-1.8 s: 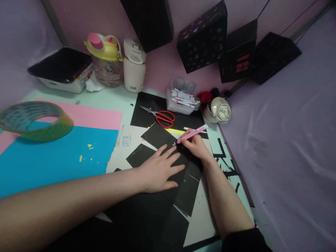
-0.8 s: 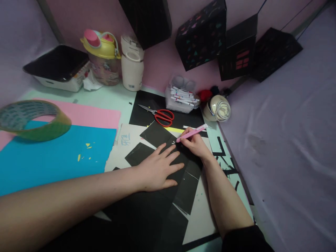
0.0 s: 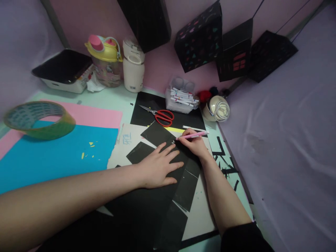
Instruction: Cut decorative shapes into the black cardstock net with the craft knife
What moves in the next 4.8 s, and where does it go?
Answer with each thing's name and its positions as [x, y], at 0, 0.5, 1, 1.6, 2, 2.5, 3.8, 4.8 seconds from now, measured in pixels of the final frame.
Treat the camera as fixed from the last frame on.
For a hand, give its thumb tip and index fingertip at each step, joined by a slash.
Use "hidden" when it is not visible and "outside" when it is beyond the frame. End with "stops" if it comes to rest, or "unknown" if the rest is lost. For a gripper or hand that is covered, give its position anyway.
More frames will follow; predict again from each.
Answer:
pink craft knife: [192, 136] [193, 138] [192, 137] [191, 147] [193, 144] stops

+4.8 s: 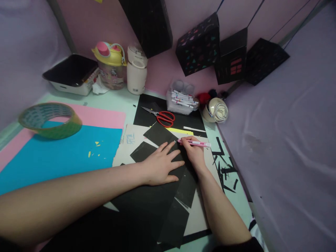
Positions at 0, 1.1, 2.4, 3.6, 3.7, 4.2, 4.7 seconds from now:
pink craft knife: [194, 143] [196, 144] [193, 139] [184, 148] [183, 148] [181, 146] [181, 145]
right hand: [183, 138]/[181, 141] [187, 135]/[184, 131] [184, 136]/[184, 139] [178, 141]/[176, 136] [179, 142]/[175, 137] [180, 139]/[177, 134] [181, 138]/[177, 133]

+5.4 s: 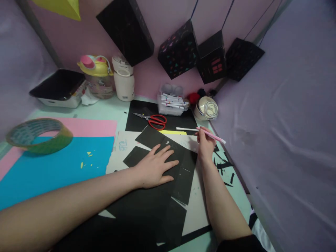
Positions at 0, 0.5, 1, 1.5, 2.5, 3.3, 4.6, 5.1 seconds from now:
pink craft knife: [213, 136] [187, 140] [186, 138] [185, 138] [184, 137] [184, 137] [185, 140] [183, 149]
right hand: [201, 130]/[200, 128] [178, 140]/[179, 140] [177, 136]/[179, 140] [177, 137]/[178, 141] [176, 136]/[177, 140] [177, 136]/[178, 140] [175, 138]/[175, 139] [174, 143]/[175, 147]

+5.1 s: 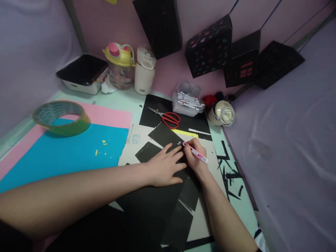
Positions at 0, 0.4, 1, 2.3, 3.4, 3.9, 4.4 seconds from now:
pink craft knife: [195, 152] [196, 152] [196, 152] [193, 151] [191, 154] [191, 155] [199, 145]
black cardstock net: [158, 193] [158, 193] [158, 193] [167, 203] hidden [167, 202] hidden
left hand: [183, 182]/[186, 165] [183, 181]/[185, 166] [182, 181]/[184, 167] [185, 190]/[182, 161] unknown
right hand: [186, 144]/[187, 148] [187, 144]/[188, 149] [188, 144]/[189, 149] [185, 145]/[185, 150] [184, 146]/[187, 153] [184, 146]/[186, 153] [189, 139]/[188, 141]

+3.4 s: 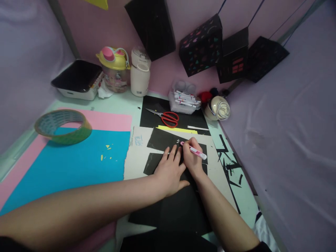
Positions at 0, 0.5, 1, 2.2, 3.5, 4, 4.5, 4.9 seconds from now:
pink craft knife: [193, 150] [193, 150] [199, 140] [200, 139] [196, 136] [195, 133] stops
right hand: [186, 143]/[189, 149] [185, 143]/[188, 149] [189, 136]/[189, 138] [188, 137]/[188, 137] [185, 137]/[188, 138] [184, 136]/[187, 137] [185, 135]/[187, 135] [185, 133]/[189, 135]

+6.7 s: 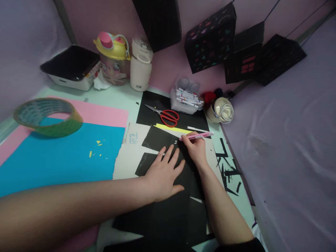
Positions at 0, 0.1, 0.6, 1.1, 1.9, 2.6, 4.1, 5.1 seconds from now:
pink craft knife: [196, 136] [196, 136] [196, 146] [196, 148] [195, 147] [196, 146] [199, 142] [198, 141]
right hand: [183, 135]/[185, 138] [183, 135]/[185, 138] [185, 139]/[185, 145] [185, 140]/[186, 147] [185, 141]/[186, 147] [187, 140]/[186, 147] [188, 139]/[189, 141] [187, 139]/[189, 141]

